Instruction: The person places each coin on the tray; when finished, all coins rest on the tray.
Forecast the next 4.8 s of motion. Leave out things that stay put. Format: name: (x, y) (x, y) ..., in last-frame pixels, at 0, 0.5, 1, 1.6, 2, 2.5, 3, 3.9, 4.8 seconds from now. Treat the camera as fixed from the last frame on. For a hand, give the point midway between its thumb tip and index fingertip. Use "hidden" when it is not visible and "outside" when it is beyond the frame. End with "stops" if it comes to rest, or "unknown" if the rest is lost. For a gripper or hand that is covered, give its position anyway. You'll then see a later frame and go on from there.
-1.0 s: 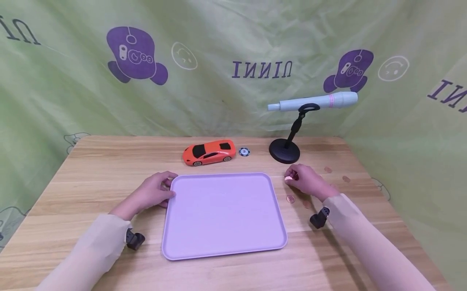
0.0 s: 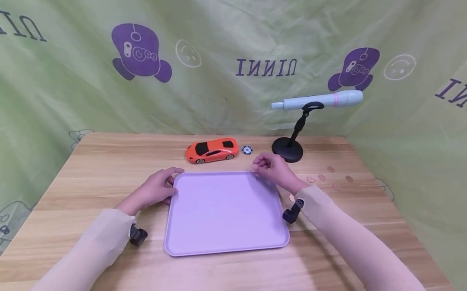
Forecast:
copper coin: (255, 168) (214, 176) (193, 183) stops
right hand: (254, 169) (213, 177) (190, 184) (189, 186) (190, 186) (190, 185) (193, 184) (269, 186) (290, 197)

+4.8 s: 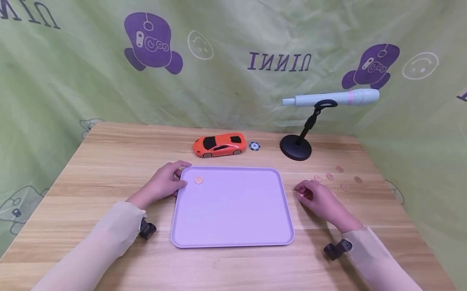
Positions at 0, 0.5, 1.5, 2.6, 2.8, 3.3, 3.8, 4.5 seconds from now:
copper coin: (300, 195) (300, 196) (267, 181) (217, 177) stops
right hand: (297, 196) (299, 197) (267, 181) (215, 178) (215, 179) (216, 179) (220, 179) (290, 179)

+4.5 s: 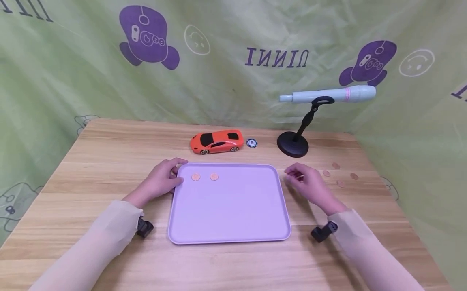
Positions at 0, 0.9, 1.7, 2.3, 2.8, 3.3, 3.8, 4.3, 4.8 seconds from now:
copper coin: (310, 184) (310, 184) (309, 183) (277, 173) (247, 174) (232, 175) (229, 177) stops
right hand: (287, 176) (310, 184) (309, 182) (277, 173) (246, 174) (230, 176) (228, 177) (228, 178) (236, 175)

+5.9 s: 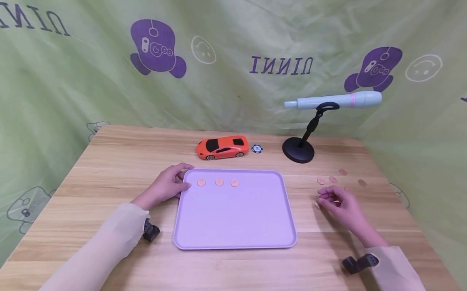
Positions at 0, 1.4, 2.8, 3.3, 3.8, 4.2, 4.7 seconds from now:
copper coin: (318, 205) (319, 205) (267, 179) (250, 181) stops
right hand: (320, 199) (318, 208) (266, 180) (249, 182) (250, 183) (251, 181) (272, 176)

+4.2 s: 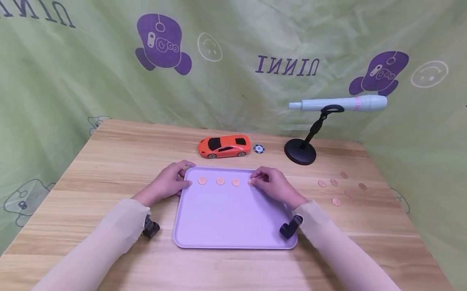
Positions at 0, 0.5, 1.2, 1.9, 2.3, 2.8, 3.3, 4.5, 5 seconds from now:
copper coin: (336, 201) (336, 201) (336, 202) (336, 202) (337, 203) (330, 199) (300, 188) (266, 182) (265, 183)
right hand: (253, 181) (274, 177) (330, 196) (336, 203) (336, 203) (329, 198) (300, 188) (267, 184) (266, 183)

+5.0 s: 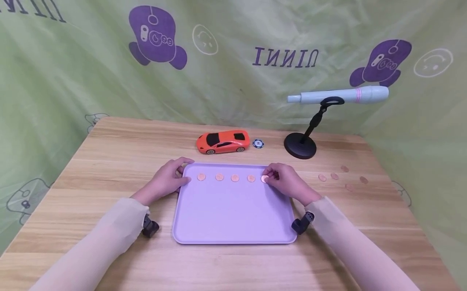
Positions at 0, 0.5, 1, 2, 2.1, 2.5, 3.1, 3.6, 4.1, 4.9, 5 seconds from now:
copper coin: (322, 178) (322, 178) (322, 178) (322, 178) (322, 178) (321, 177) (320, 177) (322, 180) (313, 176) (237, 181) (226, 185)
right hand: (265, 179) (265, 179) (267, 177) (319, 178) (320, 178) (320, 177) (320, 178) (320, 182) (311, 175) (235, 181) (224, 185)

